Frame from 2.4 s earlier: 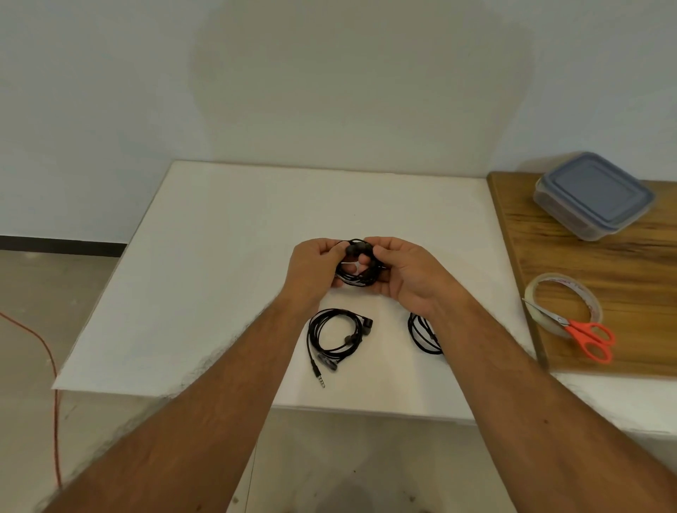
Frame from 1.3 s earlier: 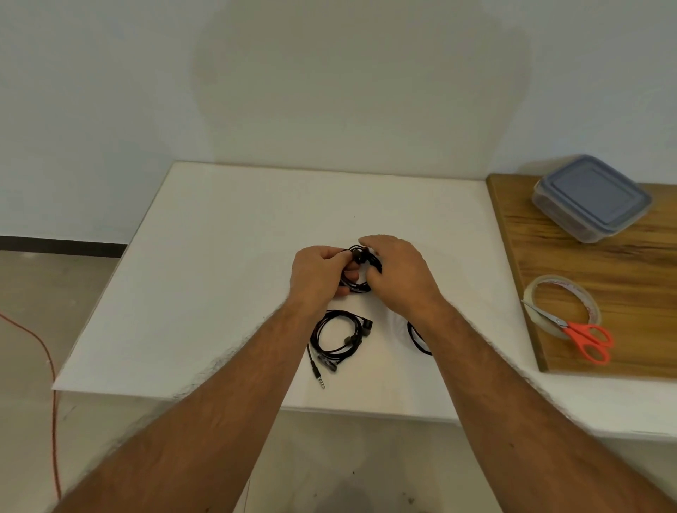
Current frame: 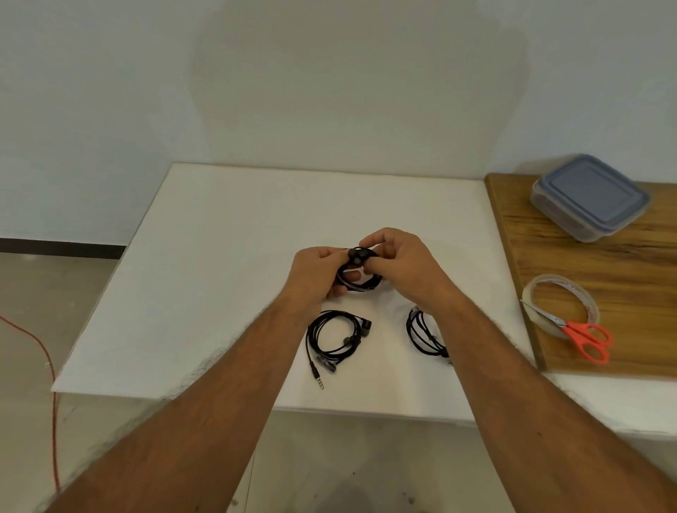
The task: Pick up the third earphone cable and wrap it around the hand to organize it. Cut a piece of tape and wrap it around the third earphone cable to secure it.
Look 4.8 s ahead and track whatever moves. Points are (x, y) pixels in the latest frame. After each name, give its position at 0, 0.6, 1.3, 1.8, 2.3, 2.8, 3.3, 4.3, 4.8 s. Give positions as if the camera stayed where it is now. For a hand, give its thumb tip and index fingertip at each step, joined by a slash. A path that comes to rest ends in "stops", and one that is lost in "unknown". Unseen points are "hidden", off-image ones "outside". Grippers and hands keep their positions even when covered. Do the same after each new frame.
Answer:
orange-handled scissors: (573, 331) (573, 331) (573, 331) (573, 331) (573, 331) (573, 331) (573, 331) (564, 328) (576, 300)
left hand: (349, 250)/(357, 255) (350, 256)/(355, 263) (345, 263)/(338, 268) (344, 257)/(336, 246) (334, 243)/(335, 237) (428, 248)/(425, 240) (522, 318)/(509, 297) (524, 316)/(525, 312) (528, 317)/(525, 311)
right hand: (365, 262)/(359, 249) (363, 263)/(355, 258) (368, 261)/(359, 261) (362, 269)/(357, 245) (385, 259)/(370, 241) (538, 275)/(523, 267) (589, 338)/(590, 325) (570, 341)/(566, 323) (569, 330)/(577, 296)

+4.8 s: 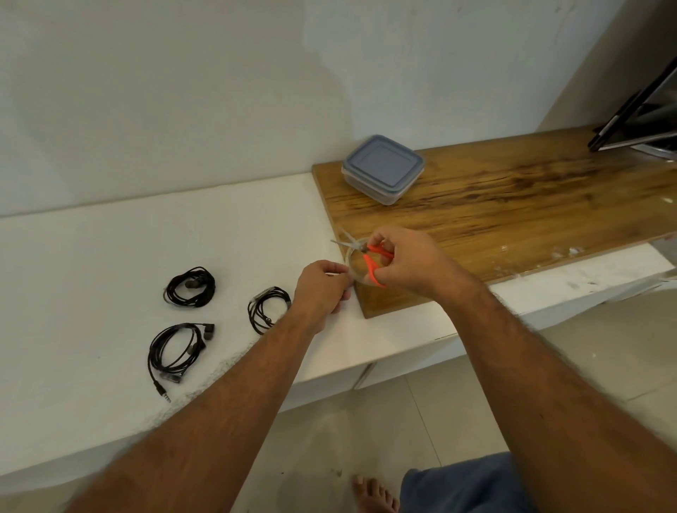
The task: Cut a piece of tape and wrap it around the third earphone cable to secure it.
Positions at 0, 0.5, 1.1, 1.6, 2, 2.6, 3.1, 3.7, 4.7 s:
orange-handled scissors: (367, 253) (375, 262) (367, 250) (373, 245) (373, 305) (358, 299) (364, 291) (368, 280) (374, 267)
roll of clear tape: (370, 261) (367, 260) (376, 256) (369, 255) (367, 247) stops
left hand: (349, 277)/(347, 273) (339, 268)/(340, 268) (317, 269)/(319, 269) (317, 272)/(318, 272) (326, 279)/(327, 279) (326, 274)/(326, 274) (324, 273)/(326, 272) (321, 263)/(323, 261) (317, 259)/(319, 258)
right hand: (366, 277)/(367, 249) (377, 276)/(374, 255) (357, 273)/(373, 255) (360, 266)/(375, 251) (363, 301)/(366, 327) (347, 295)/(345, 317) (354, 296)/(354, 307) (361, 292)/(367, 299) (374, 281)/(386, 264)

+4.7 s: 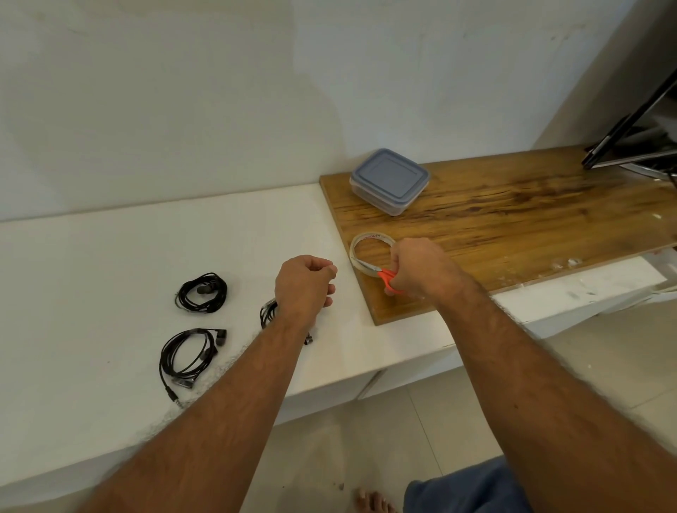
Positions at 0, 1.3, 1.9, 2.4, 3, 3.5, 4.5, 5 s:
coiled black earphone cable: (201, 293) (201, 293) (201, 293) (201, 293) (201, 293) (201, 293) (208, 287) (232, 280)
piece of clear tape: (337, 268) (336, 268) (350, 263) (327, 267) (202, 266) (238, 261) (227, 252) (224, 253)
left hand: (328, 266)/(331, 265) (326, 268)/(329, 266) (352, 264)/(349, 245) (319, 264)/(320, 249) (189, 263)/(184, 259) (194, 275)/(186, 268) (192, 270)/(193, 272) (220, 259)/(224, 263)
right hand: (384, 289)/(395, 272) (383, 275)/(381, 265) (385, 275)/(387, 270) (333, 246)/(333, 264) (208, 259)/(209, 266) (244, 251)/(242, 260) (228, 247)/(231, 241) (226, 261)/(228, 239)

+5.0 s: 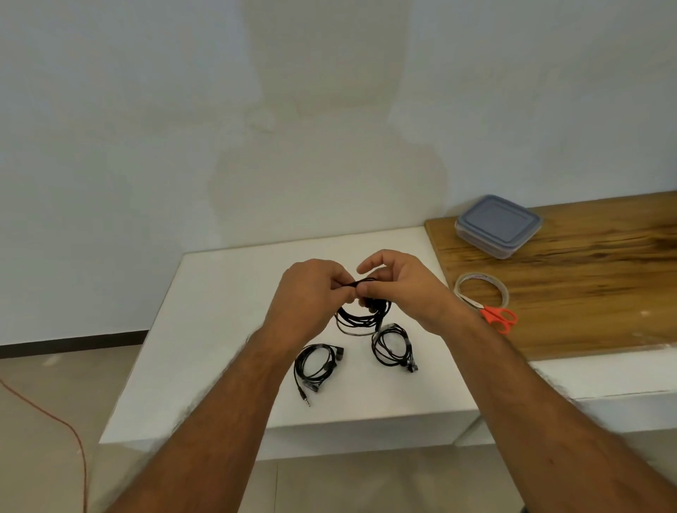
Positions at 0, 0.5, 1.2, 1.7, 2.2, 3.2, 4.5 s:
coiled black earphone cable: (362, 307) (357, 306) (350, 310) (356, 308) (353, 311) (354, 323) (353, 318)
left hand: (355, 290)/(357, 292) (345, 286)/(354, 295) (339, 290)/(347, 303) (351, 287)/(356, 302) (347, 289)/(352, 302) (349, 301)/(356, 302) (354, 294)/(356, 299)
right hand: (358, 291)/(360, 274) (353, 283)/(354, 269) (350, 300)/(355, 302) (353, 293)/(360, 293) (358, 286)/(364, 295) stops

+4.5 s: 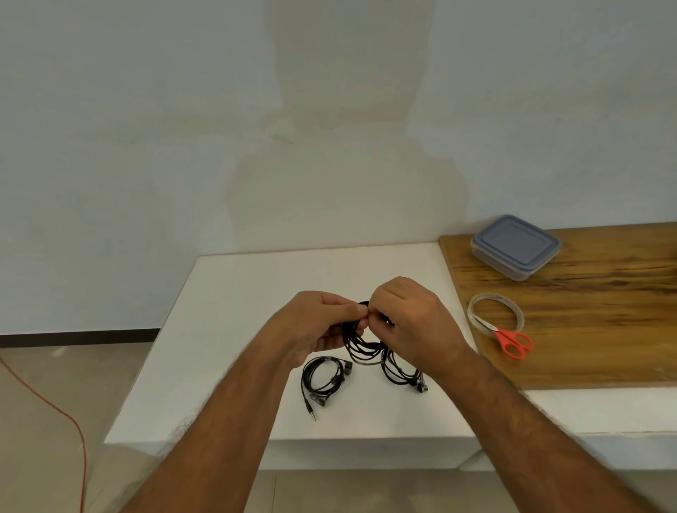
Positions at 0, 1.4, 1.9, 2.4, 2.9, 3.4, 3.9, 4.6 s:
coiled black earphone cable: (366, 334) (374, 363) (383, 350) (390, 340) (391, 343) (386, 340) (379, 337) (373, 338)
piece of clear tape: hidden (384, 342) (393, 335) (400, 320) (402, 325) (399, 320) (388, 315) (378, 323)
left hand: (369, 311)/(370, 315) (380, 344)/(386, 347) (389, 328)/(395, 329) (395, 315)/(397, 311) (391, 317)/(398, 314) (393, 313)/(398, 310) (383, 314)/(384, 317) (375, 316)/(379, 318)
right hand: (371, 308)/(381, 315) (389, 331)/(385, 341) (394, 333)/(390, 338) (398, 319)/(393, 328) (392, 322)/(385, 335) (387, 318)/(393, 323) (387, 305)/(388, 307) (382, 327)/(377, 314)

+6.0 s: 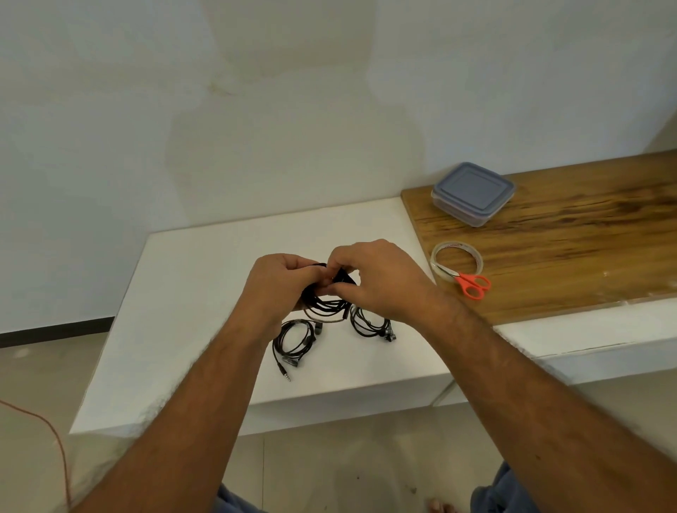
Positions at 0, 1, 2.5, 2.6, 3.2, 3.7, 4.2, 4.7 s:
coiled black earphone cable: (328, 293) (326, 296) (329, 288) (326, 289) (312, 276) (314, 285) (317, 291) (321, 290)
piece of clear tape: hidden (328, 273) (331, 266) (328, 267) (314, 255) (312, 270) (316, 275) hidden
left hand: (329, 270)/(329, 274) (322, 271)/(325, 276) (325, 267)/(329, 268) (322, 266)/(327, 268) (301, 257)/(307, 258) (301, 271)/(299, 266) (296, 277)/(297, 268) (312, 258)/(314, 251)
right hand: (322, 286)/(325, 277) (332, 261)/(332, 268) (332, 268)/(326, 270) (327, 267)/(322, 274) (325, 254)/(321, 259) (326, 274)/(325, 274) (328, 277)/(330, 280) (374, 249)/(374, 253)

